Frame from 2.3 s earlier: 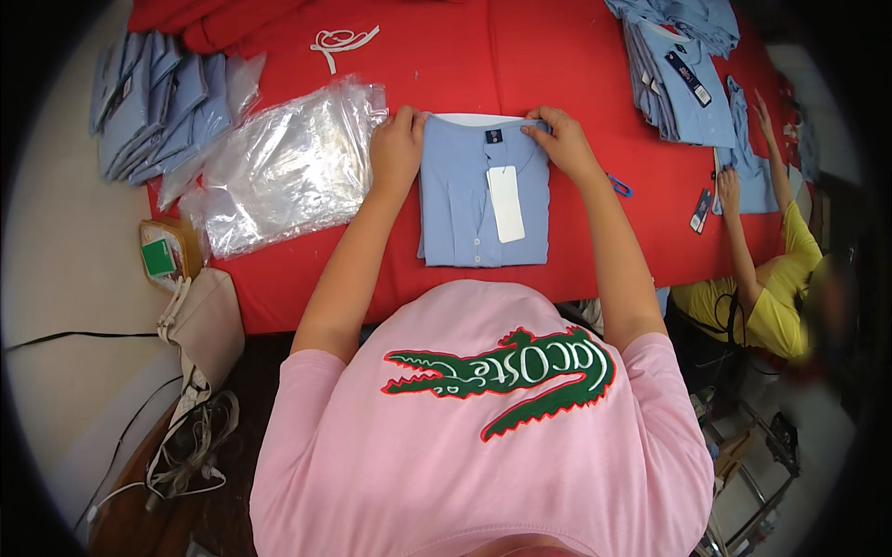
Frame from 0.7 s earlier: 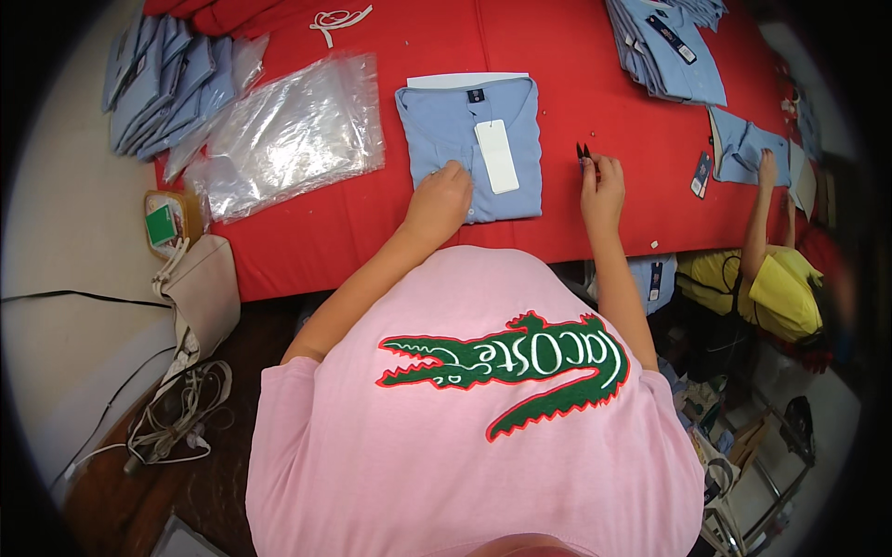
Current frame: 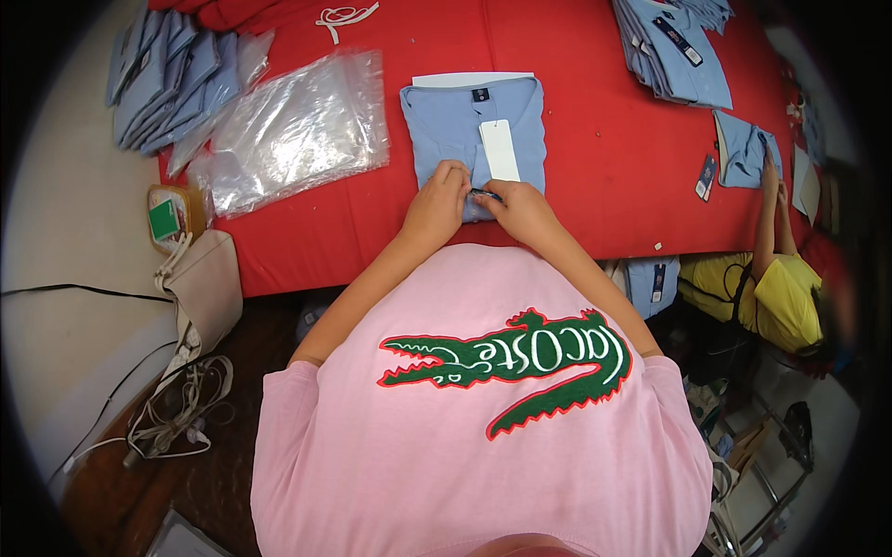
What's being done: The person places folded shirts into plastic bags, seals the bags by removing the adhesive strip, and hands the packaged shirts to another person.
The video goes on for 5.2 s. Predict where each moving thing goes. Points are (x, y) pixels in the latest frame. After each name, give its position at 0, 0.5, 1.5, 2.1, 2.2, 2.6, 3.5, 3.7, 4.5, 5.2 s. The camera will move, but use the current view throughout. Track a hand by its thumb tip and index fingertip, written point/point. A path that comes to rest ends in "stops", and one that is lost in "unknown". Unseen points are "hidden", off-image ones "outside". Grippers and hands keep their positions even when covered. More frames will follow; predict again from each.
blue thread snips: (486, 194) (598, 154) hidden (607, 168) stops
clear plastic bag: hidden hidden (306, 135) (496, 72) (498, 75) (505, 91) (448, 97) (446, 101) (490, 109) (564, 110)
stack of clear plastic bags: (297, 135) (297, 135) (297, 135) (297, 135) (297, 135) (312, 144) (281, 153) (280, 152) (291, 146) (283, 156)
left hand: (466, 187)/(463, 182) (394, 188)/(389, 190) (420, 155)/(422, 133) (375, 80)/(373, 55) (382, 62)/(382, 42) (393, 75)/(377, 75) (329, 63)/(316, 73) (329, 64)/(317, 72) (313, 59)/(301, 70) (381, 97)/(392, 88)
right hand: (478, 200)/(486, 194) (589, 144)/(602, 137) (330, 151)/(330, 129) (563, 117)/(555, 120) (574, 96)/(566, 97) (609, 93)/(607, 97) (539, 128)/(546, 153) (541, 132)/(546, 157) (607, 154)/(608, 176) (513, 226)/(530, 217)

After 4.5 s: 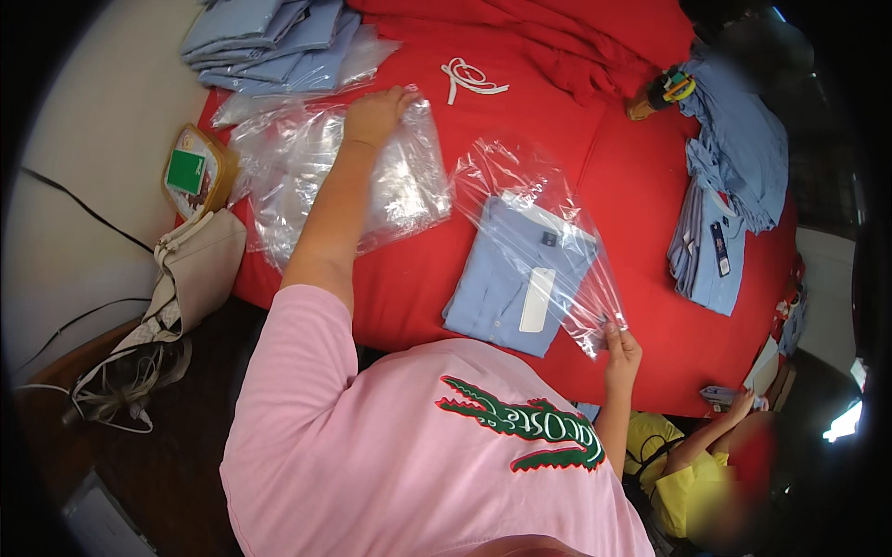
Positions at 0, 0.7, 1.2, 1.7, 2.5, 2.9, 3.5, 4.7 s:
folded light blue shirt: (519, 276) (519, 276) (519, 276) (519, 276) (495, 278) (486, 317) (495, 339) (495, 339)
clear plastic bag: (541, 240) (613, 307) (503, 323) (525, 384) (555, 420) (525, 424) (482, 415) (470, 384)
left hand: (415, 97)/(395, 98) (478, 210)/(482, 191) (485, 299)/(491, 278) (485, 409)/(503, 401) (523, 251)/(523, 236) (512, 279)/(508, 270) (459, 404)/(461, 400) (434, 346)/(430, 340)
right hand: (615, 326)/(606, 343) (525, 374)/(542, 374) (586, 286)/(592, 272) (539, 358)/(546, 352) (553, 453)/(549, 447) (511, 444)/(505, 438) (520, 411)/(513, 407) (523, 372)/(529, 371)

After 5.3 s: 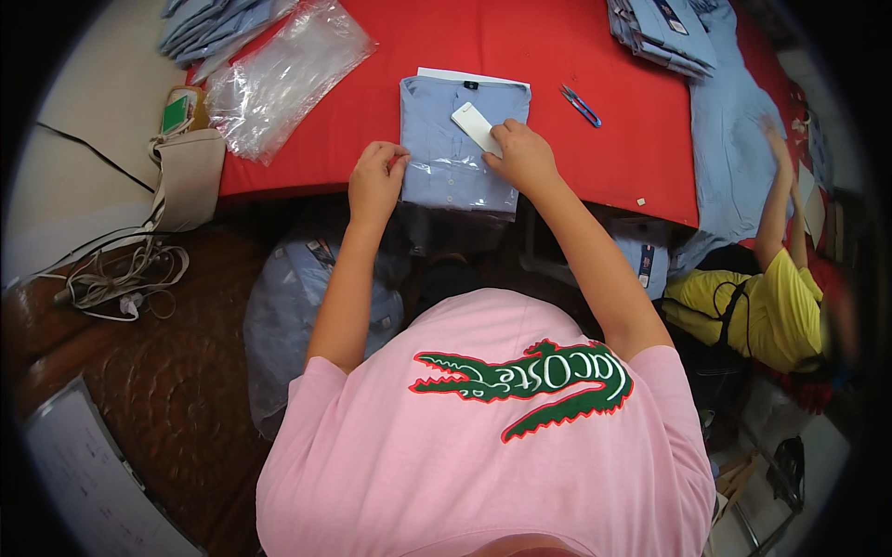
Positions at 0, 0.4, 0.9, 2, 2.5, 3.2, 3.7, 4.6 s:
folded light blue shirt: (463, 142) (463, 142) (463, 142) (455, 125) (454, 133) (454, 139) (455, 133) (449, 128)
clear plastic bag: (459, 199) (460, 210) (459, 189) (459, 159) (454, 154) (462, 156) (458, 147) (451, 147)
left hand: (405, 158)/(401, 154) (410, 166)/(412, 162) (413, 143)/(411, 137) (405, 131)/(402, 129) (408, 121)/(404, 121) (492, 95)/(500, 71) (480, 83)/(487, 71) (423, 120)/(415, 118)
right hand: (493, 147)/(498, 133) (483, 134)/(485, 135) (517, 160)/(519, 158) (458, 72)/(462, 64) (428, 84)/(426, 74) (506, 124)/(505, 123) (505, 108)/(506, 103) (492, 118)/(491, 118)

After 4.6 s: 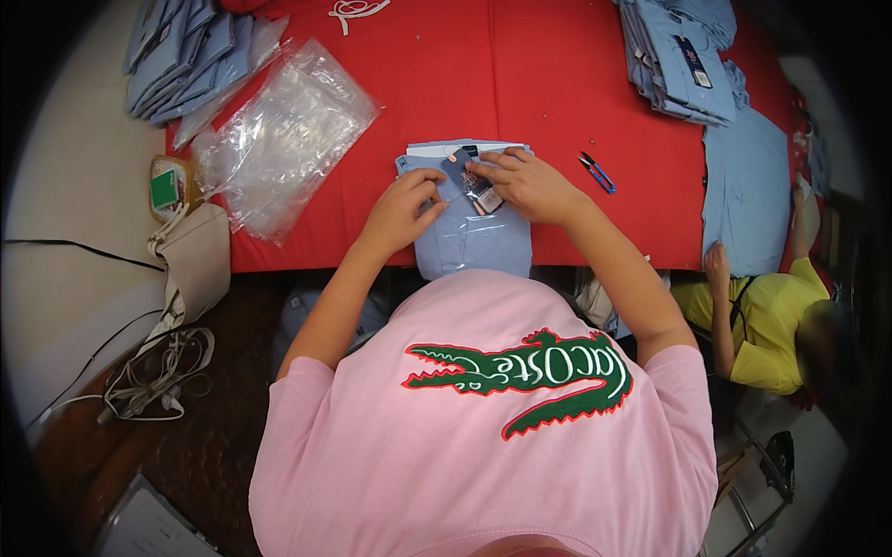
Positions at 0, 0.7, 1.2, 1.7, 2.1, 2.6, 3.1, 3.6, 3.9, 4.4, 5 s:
folded light blue shirt: (468, 209) (468, 205) (472, 196) (478, 188) (477, 186) (477, 184) (479, 184) (480, 183) (482, 184) (480, 182) (466, 192)
clear plastic bag: (471, 230) (467, 215) (472, 194) (477, 194) (476, 193) (475, 189) (476, 190) (478, 189) (479, 181) (478, 178) (474, 192)
left hand: (442, 204)/(433, 201) (423, 164)/(420, 166) (414, 120)/(413, 123) (436, 146)/(436, 139) (447, 160)/(441, 156) (453, 159)/(447, 156) (456, 172)/(443, 164) (458, 154)/(450, 150) (450, 115)/(440, 116) (462, 126)/(453, 117) (447, 141)/(433, 145)
right hand: (510, 193)/(508, 191) (518, 172)/(527, 167) (531, 118)/(535, 115) (483, 104)/(489, 107) (480, 108)/(497, 120) (479, 138)/(475, 128) (504, 153)/(489, 147) (521, 146)/(520, 136) (517, 115)/(520, 113) (506, 92)/(500, 91) (452, 129)/(473, 140)

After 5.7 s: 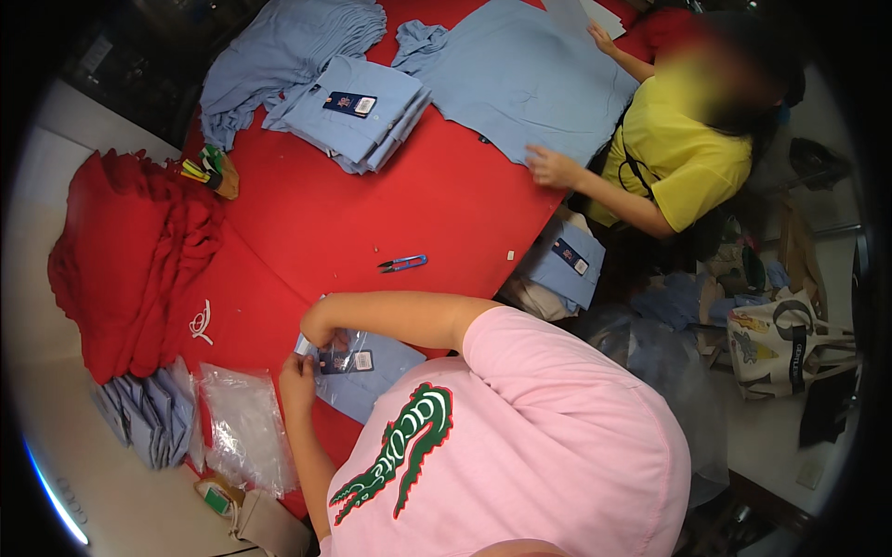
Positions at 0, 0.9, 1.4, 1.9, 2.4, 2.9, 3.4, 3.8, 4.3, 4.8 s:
folded light blue shirt: (360, 369) (373, 353) (379, 343) (272, 313) (294, 303) (294, 303) (294, 303) (294, 303) (304, 311) (319, 305)
clear plastic bag: (360, 369) (362, 360) (361, 351) (231, 352) (309, 318) (312, 312) (313, 308) (309, 318) (317, 322) (332, 314)
left hand: (307, 357)/(305, 365) (294, 354)/(296, 353) (292, 339)/(300, 338) (184, 363)/(183, 349) (349, 395)/(335, 380) (344, 337)/(325, 307) (343, 324)/(323, 303) (330, 343)/(319, 327) (311, 344)/(304, 331) (275, 320)/(259, 317)
right hand: (329, 350)/(335, 347) (337, 306)/(339, 303) (320, 284)/(324, 282) (206, 259)/(207, 251) (404, 350)/(401, 345) (398, 369)/(378, 360) (396, 368)/(378, 358) (370, 365)/(346, 354) (319, 352)/(288, 326) (313, 353)/(287, 321)

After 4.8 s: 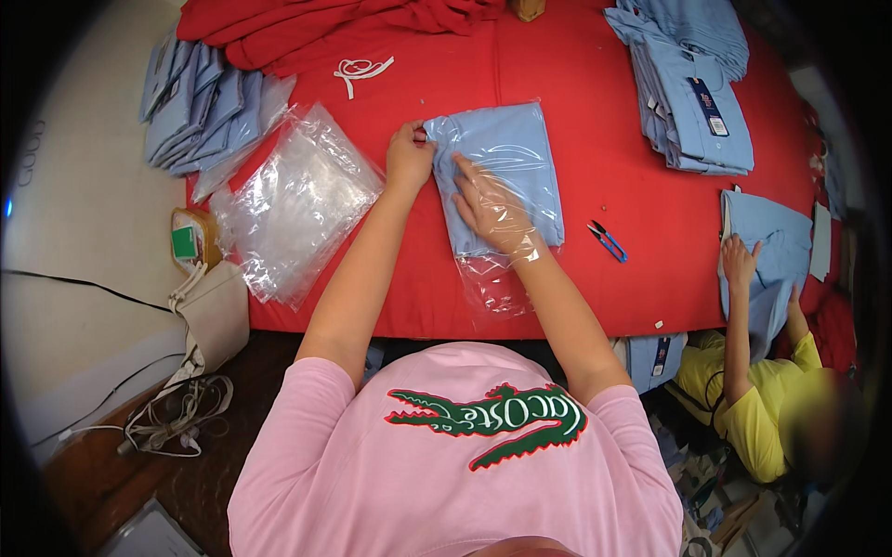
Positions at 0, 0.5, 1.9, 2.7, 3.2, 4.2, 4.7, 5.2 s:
folded light blue shirt: (496, 178) (497, 180) (487, 187) (487, 187) (487, 187) (487, 187) (486, 176) (481, 237)
clear plastic bag: (498, 198) (499, 199) (494, 214) (488, 187) (488, 186) (483, 183) (488, 178) (480, 239)
left hand: (432, 141)/(418, 122) (443, 140)/(423, 126) (466, 329)/(473, 275) (446, 211)/(445, 223) (495, 227)/(498, 186) (511, 190)/(514, 151) (447, 165)/(465, 167) (435, 208)/(415, 177)
right hand: (450, 211)/(460, 160) (453, 219)/(446, 182) (559, 278)/(551, 269) (550, 210)/(560, 219) (504, 241)/(506, 207) (517, 257)/(502, 216) (522, 228)/(522, 209) (535, 189)/(560, 160)

